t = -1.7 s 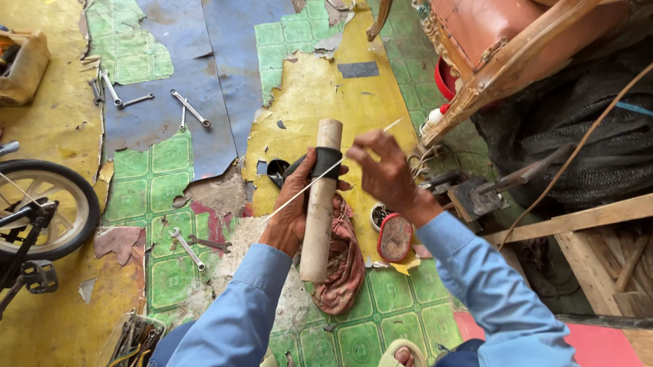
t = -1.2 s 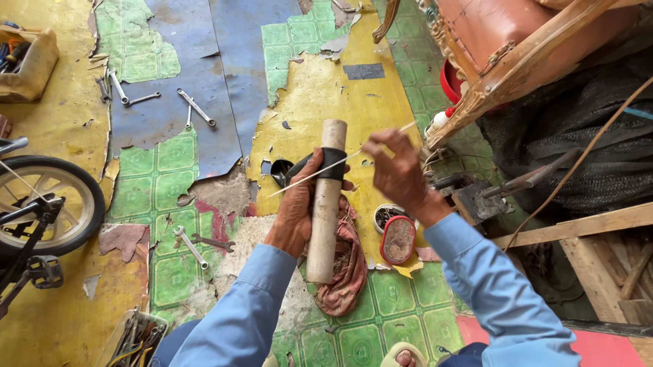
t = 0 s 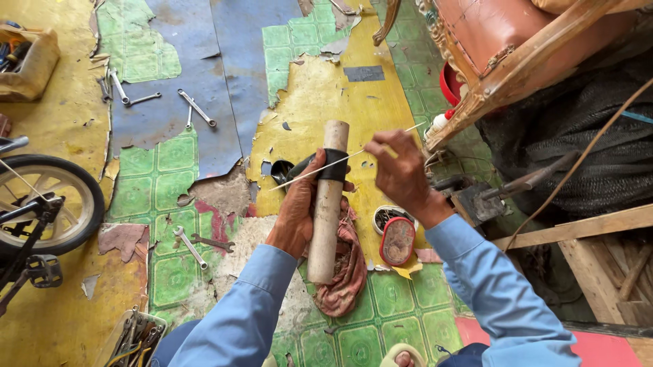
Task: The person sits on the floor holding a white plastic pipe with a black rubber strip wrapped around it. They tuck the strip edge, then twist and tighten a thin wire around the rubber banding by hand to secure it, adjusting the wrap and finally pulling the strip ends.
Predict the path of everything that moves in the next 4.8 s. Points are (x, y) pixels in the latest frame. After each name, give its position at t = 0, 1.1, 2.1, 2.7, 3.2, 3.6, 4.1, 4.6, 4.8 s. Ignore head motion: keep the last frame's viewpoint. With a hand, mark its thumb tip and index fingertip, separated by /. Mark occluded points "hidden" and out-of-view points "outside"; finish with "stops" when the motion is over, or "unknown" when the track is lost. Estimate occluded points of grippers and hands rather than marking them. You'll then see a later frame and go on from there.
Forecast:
thin metal blade: (348, 156) (344, 161) (346, 158) (346, 159) (347, 160) (347, 160) (348, 161) (337, 173) (350, 159)

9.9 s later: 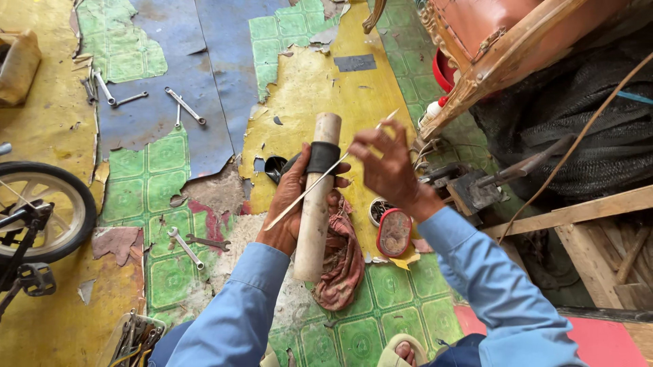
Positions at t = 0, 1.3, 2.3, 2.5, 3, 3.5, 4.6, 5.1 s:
thin metal blade: (333, 167) (336, 154) (352, 145) (352, 148) (351, 149) (353, 147) (347, 154) (344, 157)
left hand: (303, 143)/(343, 162) (303, 144)/(334, 155) (304, 144)/(329, 156) (305, 144)/(331, 157) (305, 145)/(327, 158) (307, 145)/(329, 158) stops

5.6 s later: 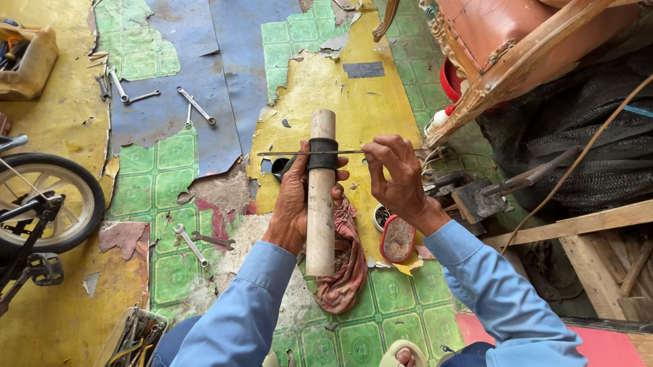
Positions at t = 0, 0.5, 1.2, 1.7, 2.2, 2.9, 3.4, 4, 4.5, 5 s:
thin metal blade: (345, 152) (335, 159) (331, 162) (332, 159) (368, 145) (356, 153) (350, 160) (353, 159) (346, 164) (338, 168)
left hand: (298, 141)/(340, 159) (291, 139)/(333, 154) (296, 143)/(333, 155) (301, 145)/(340, 158) (302, 143)/(346, 162) (309, 148)/(342, 158) (309, 145)/(344, 161) (312, 148)/(338, 159) (316, 148)/(339, 163) (309, 147)/(340, 161)
right hand: (371, 155)/(366, 148) (359, 168)/(357, 163) (354, 175)/(351, 168) (356, 172)/(353, 166) (377, 147)/(374, 143) (369, 151)/(363, 148) (370, 156)/(363, 151) (366, 158)/(360, 153) stops

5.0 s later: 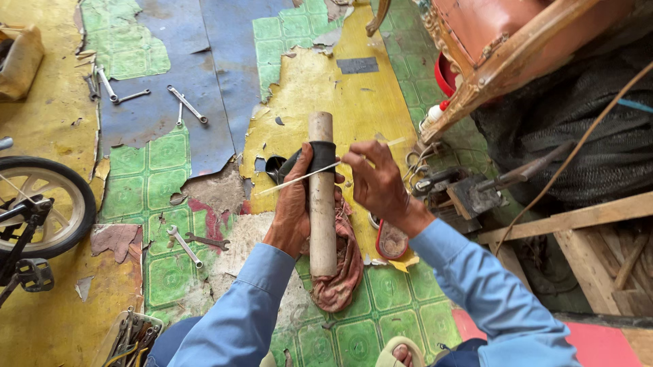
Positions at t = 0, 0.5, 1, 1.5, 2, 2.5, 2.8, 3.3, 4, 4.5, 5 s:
thin metal blade: (332, 166) (338, 165) (346, 156) (346, 156) (342, 158) (345, 156) (341, 156) (346, 154) (331, 166) (334, 168) (347, 155)

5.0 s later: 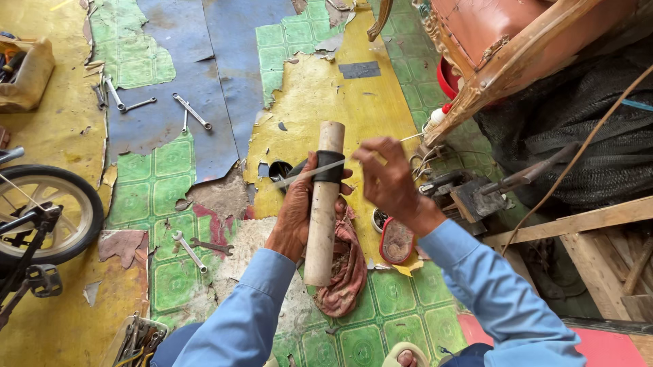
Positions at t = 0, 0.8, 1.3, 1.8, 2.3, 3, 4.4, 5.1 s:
thin metal blade: (349, 160) (346, 160) (344, 161) (340, 171) (341, 172) (353, 158) (347, 163) (353, 160)

